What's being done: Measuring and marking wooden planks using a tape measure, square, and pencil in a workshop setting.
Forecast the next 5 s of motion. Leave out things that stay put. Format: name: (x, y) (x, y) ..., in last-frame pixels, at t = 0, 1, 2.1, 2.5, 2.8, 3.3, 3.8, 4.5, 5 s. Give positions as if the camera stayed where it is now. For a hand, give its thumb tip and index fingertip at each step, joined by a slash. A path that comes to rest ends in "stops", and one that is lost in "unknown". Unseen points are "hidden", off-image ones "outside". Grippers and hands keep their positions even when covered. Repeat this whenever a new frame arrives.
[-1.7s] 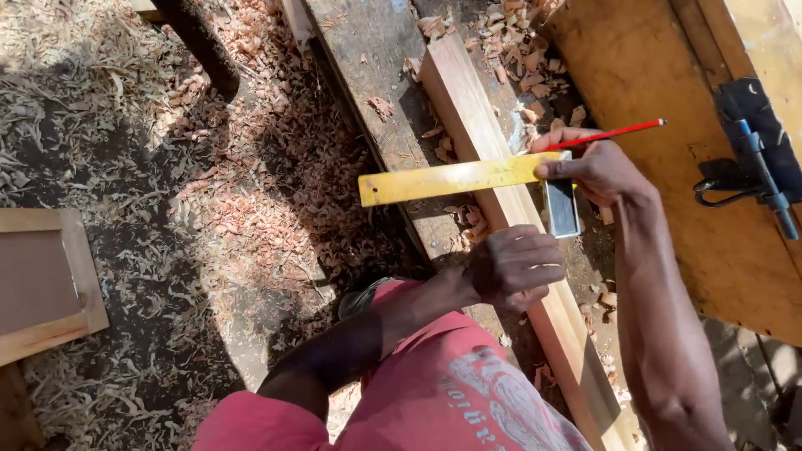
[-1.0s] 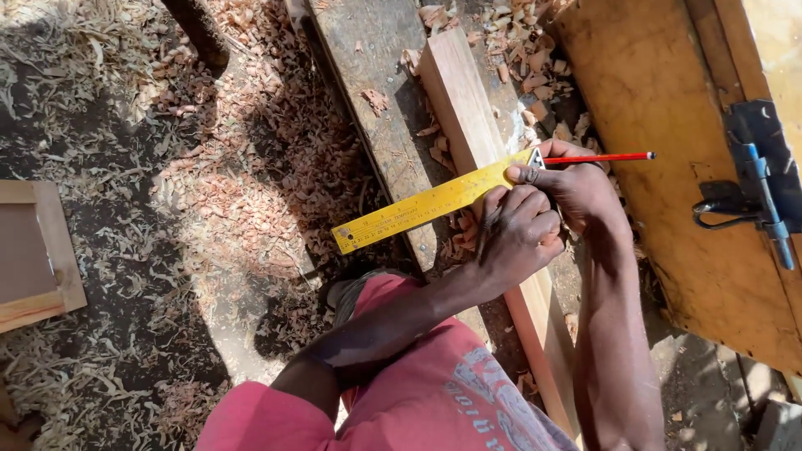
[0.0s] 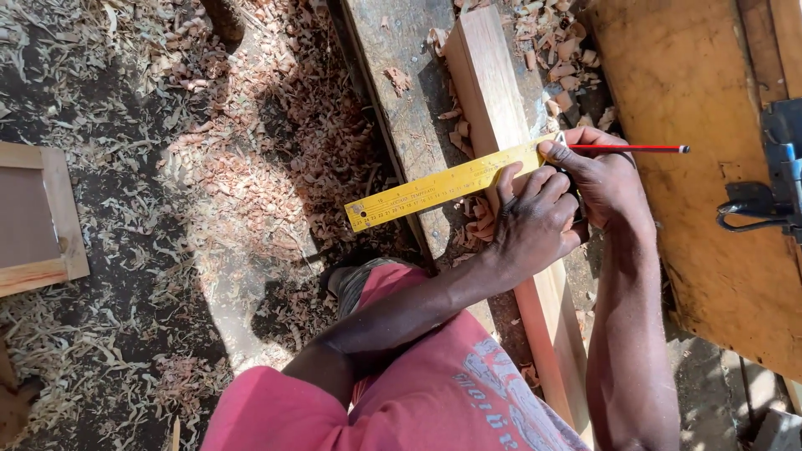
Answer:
yellow try square with black handle: (474, 175) (471, 173) (604, 194) (493, 211) (480, 217) (501, 194) (506, 183) (495, 184) (499, 180)
red pencil: (627, 148) (633, 66) (747, 244) (613, 208) (558, 202) (554, 201) (556, 200) stops
long pinkish wooden plank: (523, 225) (523, 225) (495, 254) (494, 267) (487, 249) stops
left hand: (564, 217)/(563, 220) (582, 212)/(566, 211) (542, 357)/(523, 297) (548, 331)/(528, 323) (540, 261)/(548, 236) (549, 245)/(534, 230) (546, 242)/(534, 226) (546, 238)/(536, 223) (548, 235)/(538, 220)
right hand: (541, 147)/(550, 147) (576, 111)/(592, 113) (694, 205)/(696, 196) (562, 193)/(560, 188) (524, 198)/(535, 171) (534, 186)/(533, 166) (537, 181)/(534, 159) stops

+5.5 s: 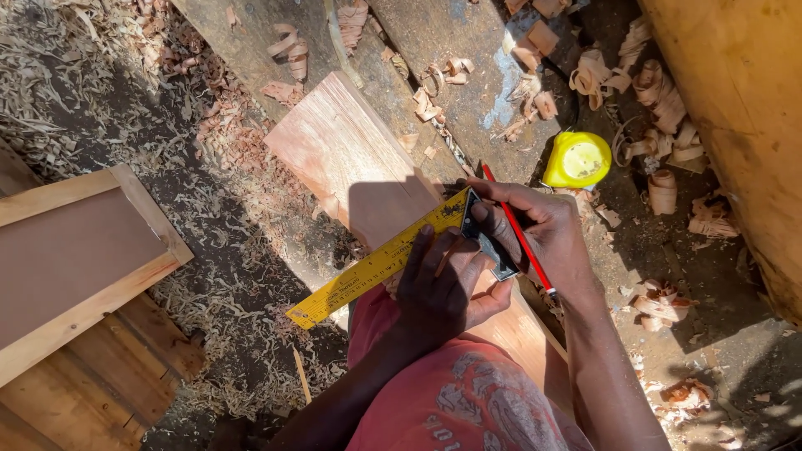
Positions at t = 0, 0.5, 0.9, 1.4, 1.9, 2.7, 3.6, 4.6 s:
yellow try square with black handle: (395, 253) (375, 269) (367, 274) (383, 272) (420, 302) (646, 172) (646, 172) (431, 260)
red pencil: (518, 229) (431, 185) (404, 216) (563, 215) (560, 242) (463, 301) (625, 344) (449, 373)
left hand: (508, 274)/(487, 261) (504, 273)/(481, 257) (504, 272)/(482, 260) (497, 304)/(485, 278) (494, 326)/(485, 318) (271, 132)/(247, 109) (573, 216)/(564, 201) (385, 271)/(383, 273)
right hand: (478, 204)/(468, 180) (397, 230)/(398, 222) (370, 244)/(366, 246) (501, 216)/(490, 164) (501, 236)/(518, 186) (416, 253)/(420, 240) (643, 286)/(646, 268) (398, 338)/(402, 319)

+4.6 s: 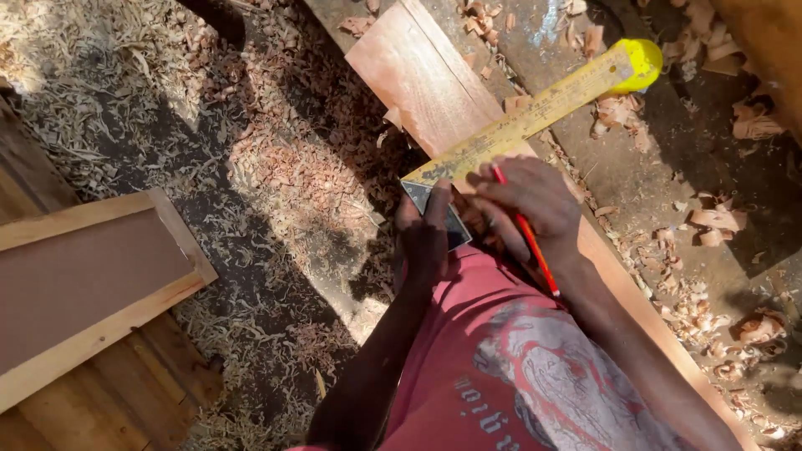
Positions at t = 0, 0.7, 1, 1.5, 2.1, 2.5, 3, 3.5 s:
yellow try square with black handle: (501, 134) (491, 118) (496, 113) (495, 102) (497, 98) (526, 88) (508, 109) (520, 94)
red pencil: (526, 233) (513, 172) (515, 168) (520, 166) (524, 156) (515, 87) (478, 70) (729, 39)
left hand: (443, 189)/(439, 198) (443, 193)/(431, 186) (445, 191)/(436, 178) (436, 187)/(417, 187) (453, 182)/(420, 178) (459, 169)/(426, 172) (450, 166)/(440, 169) (469, 169)/(461, 170)
right hand: (475, 207)/(478, 189) (474, 142)/(488, 128) (479, 135)/(487, 124) (489, 126)/(493, 125) (496, 116)/(498, 113) (457, 112)/(464, 111) (435, 116)/(437, 116) (658, 61)/(662, 78)

